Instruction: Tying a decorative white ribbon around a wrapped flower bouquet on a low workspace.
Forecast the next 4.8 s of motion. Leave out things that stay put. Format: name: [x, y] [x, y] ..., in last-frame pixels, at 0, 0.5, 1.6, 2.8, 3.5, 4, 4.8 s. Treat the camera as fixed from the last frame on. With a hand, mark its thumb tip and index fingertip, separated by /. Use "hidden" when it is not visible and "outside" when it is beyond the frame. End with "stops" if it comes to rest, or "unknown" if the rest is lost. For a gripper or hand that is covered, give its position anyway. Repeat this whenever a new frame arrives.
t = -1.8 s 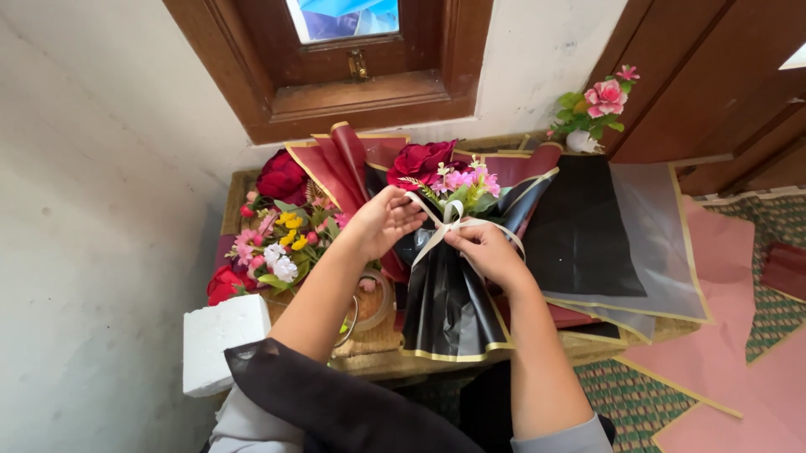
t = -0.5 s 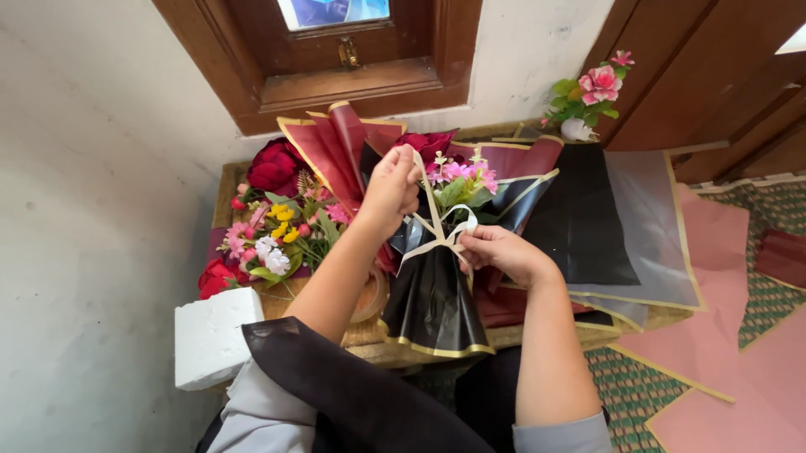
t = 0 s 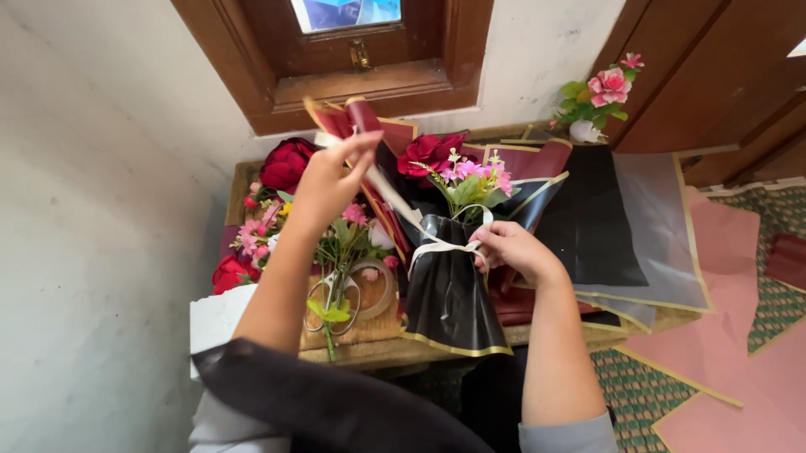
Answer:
white ribbon: [438, 245] [421, 252] [449, 253] [452, 246] [449, 250] [450, 249] [434, 253]
left hand: [373, 163]/[386, 144] [320, 279]/[330, 266] [426, 253]/[425, 250] [405, 241]/[399, 241] [397, 258]/[391, 256] [431, 230]/[423, 229] [425, 247]/[421, 246]
right hand: [470, 235]/[469, 243] [513, 235]/[509, 238] [478, 274]/[480, 268] [505, 237]/[496, 245] [511, 237]/[503, 246] [466, 216]/[469, 210] [446, 285]/[457, 279]

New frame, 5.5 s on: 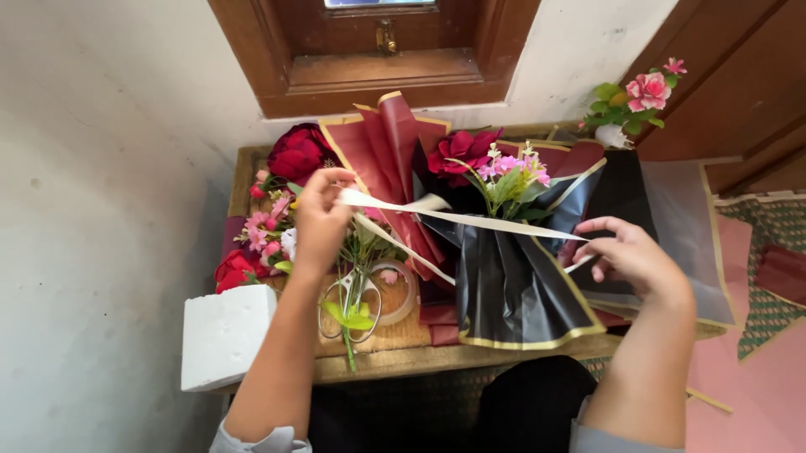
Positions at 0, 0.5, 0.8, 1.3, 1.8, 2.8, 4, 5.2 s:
white ribbon: [469, 220] [505, 219] [517, 222] [537, 223] [547, 223] [542, 220] [554, 216] [498, 210]
bouquet wrapped in black and maroon paper: [497, 220] [497, 220] [497, 220] [497, 220] [497, 220] [497, 220] [497, 220] [479, 213]
left hand: [352, 202]/[357, 181] [343, 219]/[323, 215] [374, 228]/[386, 203] [437, 281]/[438, 286] [434, 316]/[436, 308] [440, 292]/[437, 290] [407, 193]/[408, 202] [479, 222]/[480, 221]
right hand: [593, 245]/[578, 235] [642, 255]/[640, 264] [594, 262]/[592, 242] [566, 303]/[559, 300] [562, 323]/[555, 314] [564, 280]/[560, 283] [567, 236]/[574, 236] [489, 234]/[480, 226]

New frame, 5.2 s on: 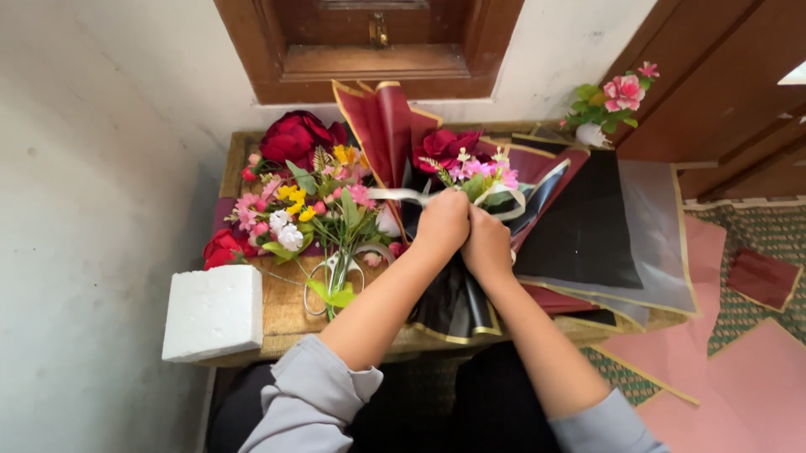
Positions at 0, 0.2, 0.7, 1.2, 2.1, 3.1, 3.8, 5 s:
white ribbon: [476, 199] [483, 195] [485, 189] [479, 203] [464, 204] [457, 240] [460, 221] [461, 218]
left hand: [458, 210]/[459, 209] [458, 207]/[469, 204] [459, 205]/[465, 177] [448, 177]/[449, 180] [495, 174]/[513, 150] [509, 199]/[519, 195] [465, 209]/[477, 216] [416, 180]/[416, 192]
right hand: [467, 222]/[459, 214] [466, 215]/[459, 207] [467, 204]/[464, 187] [478, 211]/[482, 195] [443, 215]/[444, 190] [454, 215]/[452, 235] [473, 207]/[470, 212] [513, 230]/[506, 234]

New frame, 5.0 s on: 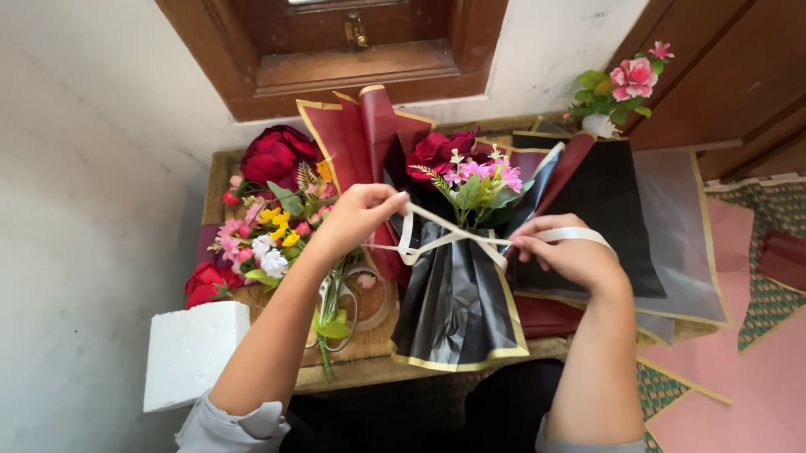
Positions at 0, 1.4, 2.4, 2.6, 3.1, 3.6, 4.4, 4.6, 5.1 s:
white ribbon: [458, 234] [449, 253] [453, 265] [433, 280] [404, 275] [400, 272] [410, 276] [409, 281] [412, 274]
bouquet wrapped in black and maroon paper: [458, 229] [458, 229] [449, 230] stops
left hand: [407, 197]/[408, 209] [408, 228]/[410, 202] [440, 279]/[421, 275] [420, 283]/[407, 283] [363, 273]/[357, 270] [355, 260]/[363, 262] [369, 243]/[366, 239] [381, 252]/[368, 250] [357, 231]/[367, 244]
right hand: [516, 244]/[510, 247] [471, 238]/[470, 240] [445, 227]/[444, 236] [436, 243]/[429, 248] [436, 254]/[410, 255] [433, 255]/[410, 255] [418, 279]/[408, 269] [414, 286]/[407, 280] [426, 276]/[424, 279]

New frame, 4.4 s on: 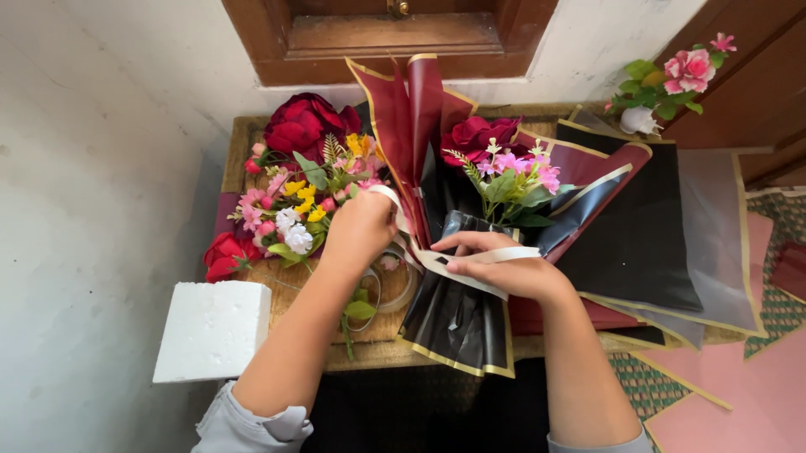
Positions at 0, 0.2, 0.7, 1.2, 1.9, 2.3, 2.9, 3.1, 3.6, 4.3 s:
white ribbon: [436, 262] [434, 267] [440, 261] [438, 228] [443, 242] [457, 235] [478, 228] [481, 224] [460, 213] [487, 199]
bouquet wrapped in black and maroon paper: [476, 221] [477, 222] [478, 222] [476, 221] [478, 221] [481, 218] [496, 208] [495, 205] [491, 211] [491, 211]
left hand: [393, 225]/[390, 220] [405, 235]/[391, 232] [384, 211]/[394, 225] [392, 218]/[398, 206] [392, 265]/[389, 272] [391, 268]/[399, 257] [426, 242]/[428, 241] [421, 227]/[424, 225] [399, 196]/[407, 178] [444, 154]/[449, 149]
right hand: [448, 266]/[436, 255] [443, 273]/[434, 266] [455, 263]/[451, 267] [471, 242]/[462, 248] [477, 243]/[470, 247] [499, 236]/[490, 240] [547, 214]/[536, 215] [546, 212]/[539, 214] [532, 220]/[524, 221] [594, 190]/[577, 155]

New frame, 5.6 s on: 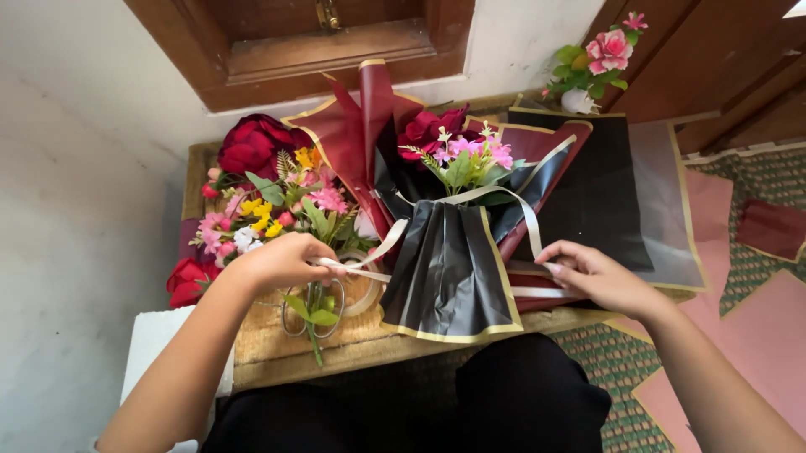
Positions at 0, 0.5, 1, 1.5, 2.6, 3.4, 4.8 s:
white ribbon: [479, 195] [487, 186] [499, 186] [570, 237] [499, 150] [469, 196] [463, 188]
left hand: [332, 276]/[338, 283] [329, 242]/[344, 256] [265, 132]/[275, 132] [250, 83]/[270, 93] [521, 114]/[535, 108] [441, 167]/[459, 152] [481, 172]/[473, 189]
right hand: [552, 271]/[536, 266] [560, 228]/[555, 215] [616, 188]/[633, 167] [681, 143]/[680, 136] [490, 138]/[491, 143] [476, 200]/[479, 213] [488, 179]/[492, 177]

